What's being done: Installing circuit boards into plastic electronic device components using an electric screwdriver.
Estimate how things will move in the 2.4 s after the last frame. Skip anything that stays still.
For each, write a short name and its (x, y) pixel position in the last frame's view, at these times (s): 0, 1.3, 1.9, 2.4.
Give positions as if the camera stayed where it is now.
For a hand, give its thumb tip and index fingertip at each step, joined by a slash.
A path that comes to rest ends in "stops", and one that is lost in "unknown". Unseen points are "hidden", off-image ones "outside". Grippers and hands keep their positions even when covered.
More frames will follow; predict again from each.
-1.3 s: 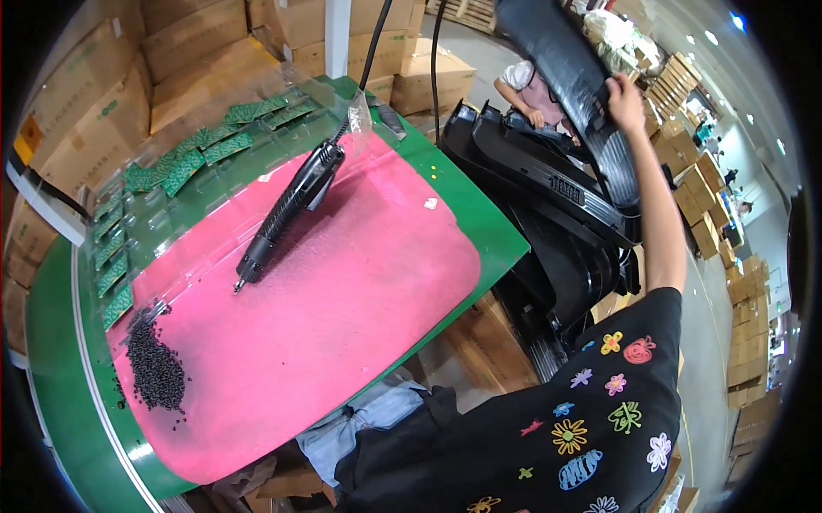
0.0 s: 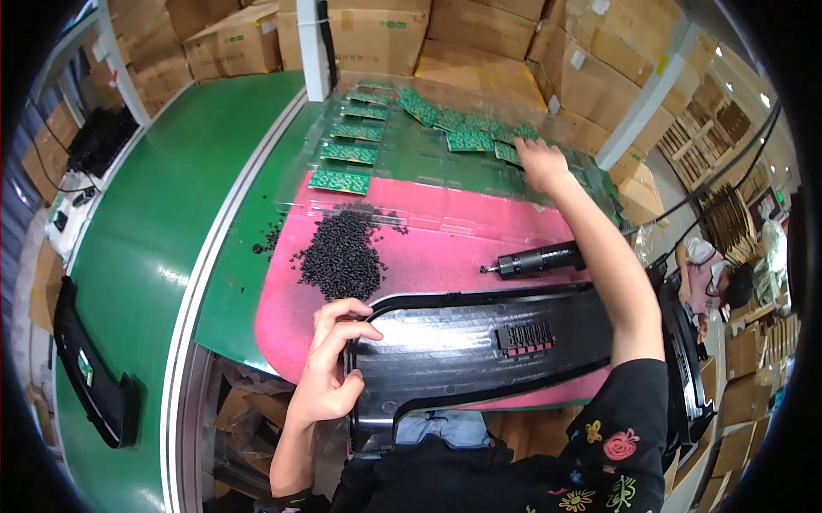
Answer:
long black plastic housing: (495, 346) (507, 361) stops
green circuit board: (511, 154) (507, 302) (498, 348) (496, 348)
left hand: (351, 365)/(373, 337) (470, 324)/(502, 276) (476, 361)/(491, 320) (474, 360)/(490, 320)
right hand: (534, 168)/(523, 143) (555, 327)/(563, 274) (540, 358)/(542, 317) (538, 358)/(541, 317)

